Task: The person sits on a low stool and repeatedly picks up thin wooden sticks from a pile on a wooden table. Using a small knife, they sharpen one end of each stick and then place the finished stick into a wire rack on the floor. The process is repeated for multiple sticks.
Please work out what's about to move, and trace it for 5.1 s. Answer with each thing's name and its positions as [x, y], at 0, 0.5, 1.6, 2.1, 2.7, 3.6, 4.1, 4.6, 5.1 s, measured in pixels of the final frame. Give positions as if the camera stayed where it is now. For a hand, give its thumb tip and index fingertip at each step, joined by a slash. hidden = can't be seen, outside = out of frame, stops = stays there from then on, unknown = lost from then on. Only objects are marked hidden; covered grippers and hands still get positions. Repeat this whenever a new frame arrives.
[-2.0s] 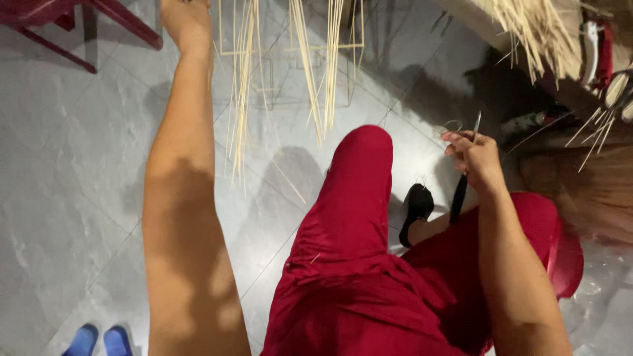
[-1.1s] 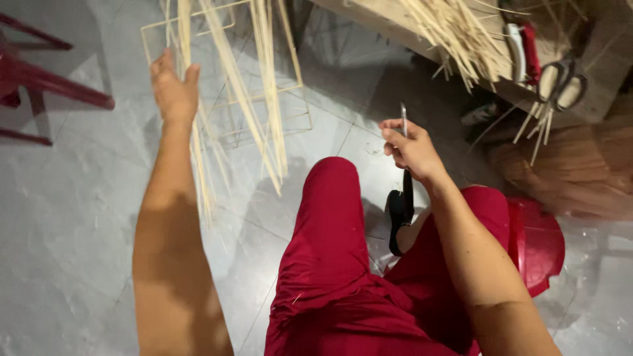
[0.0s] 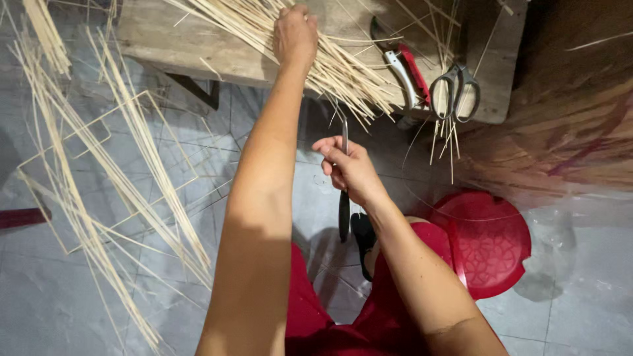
black-handled knife: [344, 178] [337, 186] [332, 188] [248, 263] [283, 232] [305, 208] [310, 204] [314, 207] [338, 191]
thin wooden stick: hidden hidden [174, 239] [173, 203] [224, 170] stops
left hand: [313, 18]/[305, 8] [304, 40]/[293, 44] [113, 231]/[111, 223] outside [238, 289]/[160, 266] [95, 198]/[90, 186] [76, 197]/[76, 191] [117, 187]/[86, 184] [209, 273]/[210, 261]
right hand: [324, 147]/[318, 150] [316, 156]/[308, 157] [305, 162]/[300, 164] [243, 275]/[221, 247] [256, 216]/[256, 229] [274, 186]/[265, 185] [278, 183]/[271, 183] [282, 184]/[275, 184] [314, 154]/[304, 154]

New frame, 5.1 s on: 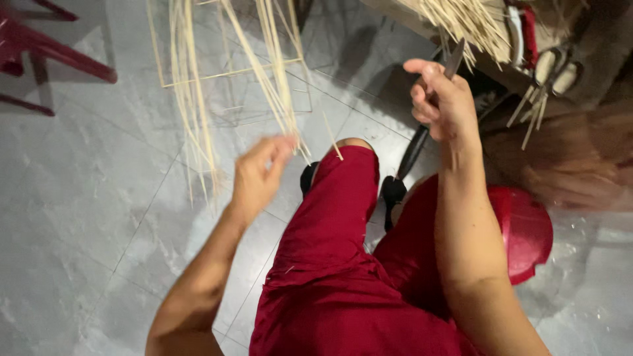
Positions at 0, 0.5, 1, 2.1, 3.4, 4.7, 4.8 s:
black-handled knife: [430, 114] [434, 130] [411, 115] [363, 105] [332, 120] [282, 108] [281, 117]
left hand: [284, 148]/[288, 138] [288, 267]/[288, 274] [307, 259]/[310, 265] [298, 204]/[298, 200] [180, 64]/[185, 67] [156, 88]/[143, 78] [202, 91]/[206, 87]
right hand: [428, 67]/[412, 68] [442, 79]/[427, 79] [407, 72]/[393, 77] [353, 112]/[360, 114] [321, 124]/[330, 123] [275, 117]/[277, 122] [270, 121]/[274, 127]

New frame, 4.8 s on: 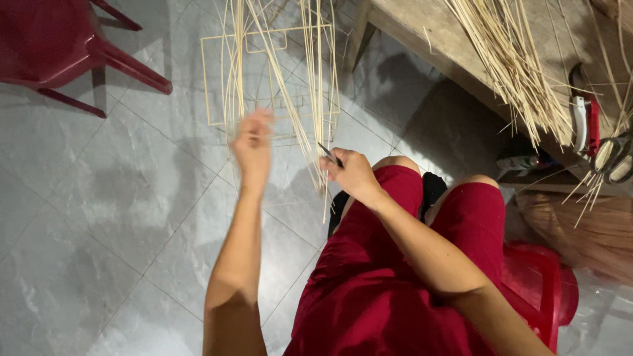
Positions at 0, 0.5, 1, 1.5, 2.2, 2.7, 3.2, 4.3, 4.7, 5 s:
black-handled knife: [332, 157] [363, 167] [452, 232] [543, 127] [622, 77] outside [529, 165] [607, 282] [594, 281] [591, 279]
thin wooden stick: hidden hidden hidden hidden hidden hidden [498, 144] [584, 240] [586, 233] [585, 230]
left hand: [264, 123]/[268, 121] [313, 96]/[312, 87] [298, 87]/[286, 75] [407, 124]/[418, 113] [423, 147]/[429, 142] [426, 148]/[431, 144] [503, 229]/[528, 226] [576, 241]/[624, 226] [566, 233]/[602, 226] [560, 229]/[602, 220]
right hand: [322, 160]/[324, 165] [346, 169]/[343, 165] [448, 212]/[430, 205] [533, 118]/[531, 106] [544, 47]/[543, 46] outside [503, 161]/[499, 158] [619, 297]/[612, 227] [609, 287]/[604, 226] [604, 287]/[602, 227]

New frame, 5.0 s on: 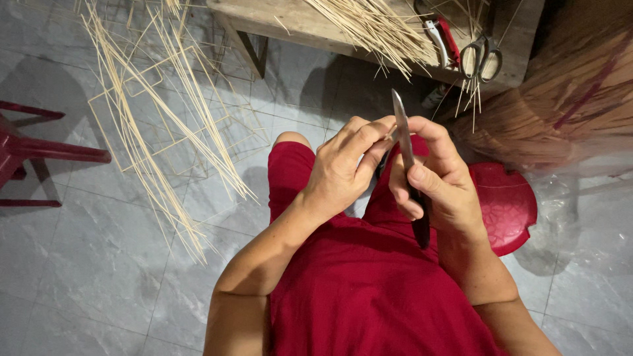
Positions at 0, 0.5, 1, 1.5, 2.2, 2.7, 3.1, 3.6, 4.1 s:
black-handled knife: [410, 168] [403, 167] [409, 155] [394, 155] [375, 161] [387, 158] [380, 160] [382, 183] [380, 186]
thin wooden stick: [391, 133] [391, 134] [395, 127] [382, 109] [354, 83] [402, 93] [362, 78] [333, 89] [267, 64]
thin split wooden stick: hidden hidden hidden hidden hidden hidden [368, 69] [329, 89] [270, 65]
left hand: [385, 141]/[391, 119] [376, 144]/[389, 115] [378, 138]/[387, 124] [382, 127]/[379, 99] [340, 75]/[295, 17] [362, 124]/[369, 82] [363, 87]/[371, 82] [313, 33]/[322, 29] [182, 10]/[193, 29]
right hand: [414, 169]/[404, 125] [404, 166]/[401, 124] [413, 153]/[409, 115] [394, 148]/[388, 115] [364, 142]/[358, 133] [368, 125]/[363, 115] [363, 130]/[354, 122] [361, 152]/[356, 147] [363, 154]/[361, 152]

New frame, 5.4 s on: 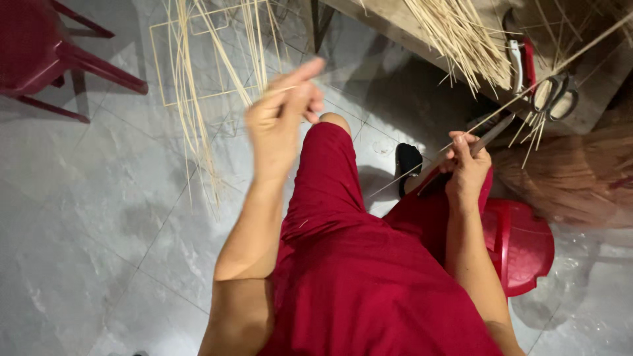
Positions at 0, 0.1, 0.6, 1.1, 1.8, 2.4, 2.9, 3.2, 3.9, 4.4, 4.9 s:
black-handled knife: [469, 154] [464, 154] [454, 155] [455, 157] [454, 157] [394, 159] [478, 115] [483, 96] [438, 152] [451, 155] [448, 158]
thin wooden stick: [500, 111] [495, 109] [492, 96] [483, 103] [483, 99] [378, 101] [458, 103] [456, 86] [412, 99] [443, 112] [445, 111]
thin split wooden stick: [277, 92] [203, 145] [217, 116] [235, 98] [245, 102] hidden hidden hidden hidden hidden hidden
left hand: [306, 85]/[313, 66] [267, 94]/[271, 71] [209, 90]/[208, 68] [228, 103]/[234, 74] [234, 106]/[240, 77] [371, 79]/[378, 53] [401, 145]/[407, 123] [405, 147]/[404, 110] [423, 82]/[436, 61] [434, 114]/[446, 102] [433, 117]/[448, 102]
right hand: [457, 136]/[453, 136] [453, 137]/[449, 137] [442, 139]/[438, 139] [442, 142]/[439, 142] [439, 141]/[435, 142] [379, 162]/[376, 163] [458, 100]/[453, 101] [454, 89]/[453, 85] [455, 133]/[419, 120] [459, 148]/[459, 106] [458, 150]/[457, 111]

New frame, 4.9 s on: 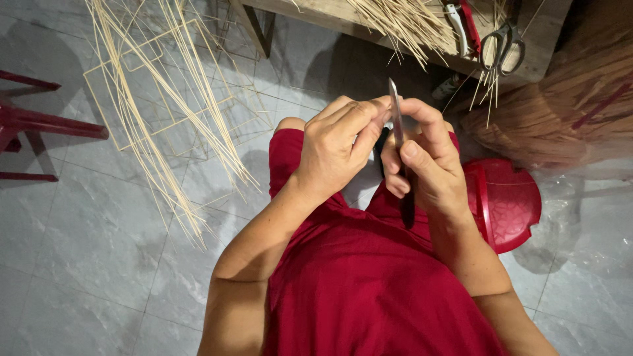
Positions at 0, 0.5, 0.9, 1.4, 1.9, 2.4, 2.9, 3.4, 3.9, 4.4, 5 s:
black-handled knife: [402, 153] [403, 154] [402, 156] [402, 156] [404, 153] [411, 156] [404, 157] [398, 158] [401, 167] [405, 163] [390, 151]
thin wooden stick: [388, 109] [389, 109] [387, 110] [385, 113] [385, 135] [385, 116] [383, 120] [376, 137] [379, 133] [389, 118] [303, 75]
left hand: [378, 117]/[387, 100] [379, 117]/[387, 101] [380, 118]/[386, 102] [379, 119]/[384, 107] [382, 128]/[385, 117] [378, 124]/[386, 107] [380, 125]/[387, 107] [378, 125]/[383, 107] [381, 135]/[385, 122] [380, 136]/[382, 123] outside/[219, 2]
right hand: [408, 145]/[400, 106] [410, 145]/[400, 107] [410, 144]/[400, 112] [409, 143]/[397, 113] [410, 140]/[400, 111] [423, 147]/[409, 101] [413, 145]/[400, 110] [405, 147]/[395, 110] [409, 153]/[395, 115] [417, 147]/[404, 109] [371, 157]/[367, 153]

